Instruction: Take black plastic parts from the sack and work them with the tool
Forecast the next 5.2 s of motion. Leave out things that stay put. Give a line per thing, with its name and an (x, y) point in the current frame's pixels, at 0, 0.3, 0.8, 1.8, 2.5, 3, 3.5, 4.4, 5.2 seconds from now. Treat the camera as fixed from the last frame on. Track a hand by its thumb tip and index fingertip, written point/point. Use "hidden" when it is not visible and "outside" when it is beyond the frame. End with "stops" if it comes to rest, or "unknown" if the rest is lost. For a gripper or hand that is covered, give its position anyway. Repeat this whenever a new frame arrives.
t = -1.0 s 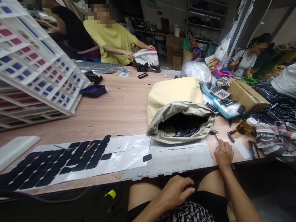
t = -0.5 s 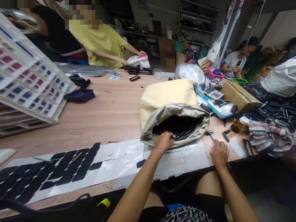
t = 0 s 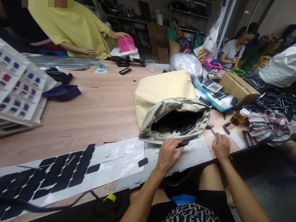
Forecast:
small hammer: (217, 137) (217, 138) (218, 136) (194, 159) (217, 137) (215, 134) (215, 134) (215, 134) (217, 138)
black plastic part: (182, 144) (181, 149) (182, 149) (181, 147) (182, 148) (193, 178) hidden hidden hidden
black plastic part: hidden hidden hidden hidden hidden hidden hidden (175, 132) (183, 148)
left hand: (181, 145)/(181, 142) (182, 151)/(182, 148) (183, 151)/(183, 146) (182, 150)/(183, 146) (182, 150)/(183, 146) (189, 178)/(192, 173) (186, 181)/(188, 178) (177, 134)/(176, 132) (183, 150)/(183, 147)
right hand: (217, 139)/(217, 133) (217, 140)/(217, 133) (217, 138)/(218, 132) (197, 162)/(192, 153) (218, 137)/(216, 132) (215, 134)/(215, 130) (214, 135)/(215, 130) (214, 135)/(214, 131) (217, 140)/(215, 134)

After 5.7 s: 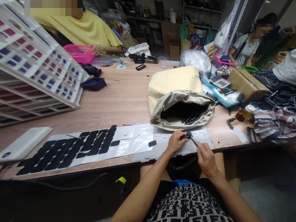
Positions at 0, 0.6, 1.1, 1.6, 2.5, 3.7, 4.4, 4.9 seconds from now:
small hammer: (197, 145) (210, 138) (221, 129) (221, 129) (220, 129) (199, 145) (210, 139) (221, 125)
black plastic part: (185, 137) (187, 137) (190, 143) hidden hidden hidden hidden hidden
black plastic part: hidden hidden hidden hidden hidden (187, 138) (187, 138) (185, 132)
left hand: (186, 139)/(187, 136) (186, 139)/(187, 136) (189, 147)/(191, 144) (180, 162)/(180, 161) (187, 124)/(187, 123) (187, 139)/(188, 137) (187, 139)/(188, 136) (185, 137)/(185, 134)
right hand: (199, 149)/(195, 141) (212, 140)/(209, 134) (220, 129)/(220, 125) (221, 130)/(220, 125) (220, 130)/(220, 126) (200, 149)/(197, 141) (211, 141)/(209, 134) (220, 125)/(220, 121)

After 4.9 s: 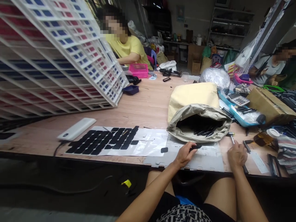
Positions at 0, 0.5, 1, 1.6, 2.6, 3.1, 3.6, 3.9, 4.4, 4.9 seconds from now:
small hammer: (234, 146) (234, 146) (233, 146) (233, 147) (205, 165) (219, 161) (234, 150) stops
black plastic part: hidden hidden hidden (195, 141) (197, 151) (198, 151) (199, 162) hidden hidden hidden
left hand: (195, 152)/(196, 149) (184, 179)/(185, 183) (198, 146)/(199, 146) (193, 143)/(193, 140) (196, 152)/(198, 151) (196, 153)/(197, 150) (195, 165)/(197, 162) (185, 182)/(187, 181) (201, 168)/(202, 168) (204, 129)/(203, 127)
right hand: (234, 146)/(234, 142) (233, 146)/(234, 141) (233, 146)/(234, 142) (232, 147)/(233, 142) (209, 170)/(204, 160) (221, 165)/(218, 156) (234, 152)/(234, 146) stops

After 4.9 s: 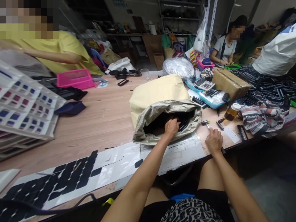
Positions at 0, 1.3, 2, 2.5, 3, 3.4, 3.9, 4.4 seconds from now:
small hammer: (211, 132) (187, 156) (203, 141) (211, 130) stops
black plastic part: hidden (176, 149) (177, 148) (179, 157) hidden hidden hidden hidden
black plastic part: hidden hidden hidden hidden hidden hidden (173, 126) (176, 149)
left hand: (179, 122)/(178, 120) (179, 150)/(179, 147) (178, 150)/(178, 147) (180, 162)/(181, 159) (175, 175)/(174, 173) (180, 141)/(181, 141) (173, 131)/(172, 129) (176, 151)/(176, 148)
right hand: (210, 134)/(210, 129) (191, 160)/(185, 153) (206, 144)/(203, 138) (210, 130)/(210, 126) stops

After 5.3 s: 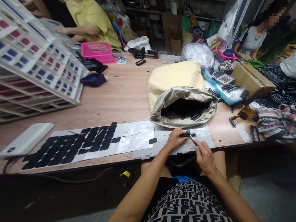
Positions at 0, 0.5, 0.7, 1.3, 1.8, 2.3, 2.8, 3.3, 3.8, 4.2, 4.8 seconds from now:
small hammer: (195, 144) (212, 137) (224, 128) (222, 126) (222, 125) (222, 125) (222, 126) (222, 125) (212, 137) (194, 141) (210, 134)
black plastic part: (187, 135) (188, 135) (188, 135) (196, 168) hidden hidden hidden hidden hidden hidden hidden
left hand: (188, 137)/(187, 135) (188, 137)/(187, 135) (188, 137)/(187, 136) (190, 165)/(193, 163) (186, 163)/(187, 162) (189, 112)/(187, 110) (189, 112)/(186, 113) (186, 135)/(186, 133) stops
right hand: (200, 147)/(194, 139) (213, 139)/(210, 132) (224, 130)/(223, 125) (221, 126)/(222, 122) (221, 126)/(222, 122) (221, 126)/(222, 122) (221, 126)/(222, 122) (221, 125)/(222, 121) (213, 138)/(211, 132) (198, 144)/(194, 136) (212, 137)/(210, 129)

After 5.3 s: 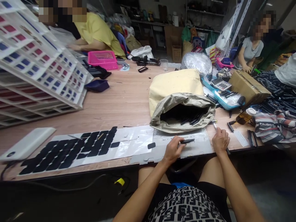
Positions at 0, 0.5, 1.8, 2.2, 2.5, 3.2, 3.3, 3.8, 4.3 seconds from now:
small hammer: (218, 132) (218, 132) (224, 135) (194, 146) (193, 145) (221, 131) (220, 130) stops
left hand: (184, 146)/(185, 144) (178, 166)/(179, 164) (184, 140)/(182, 137) (184, 139)/(182, 137) (184, 139)/(182, 137) (184, 139)/(182, 137) (184, 138)/(183, 136) (184, 166)/(185, 164) (182, 166)/(184, 165)
right hand: (218, 133)/(218, 128) (217, 133)/(218, 129) (222, 135)/(222, 129) (196, 147)/(192, 140) (196, 146)/(192, 139) (221, 132)/(220, 128) (220, 130)/(219, 126) stops

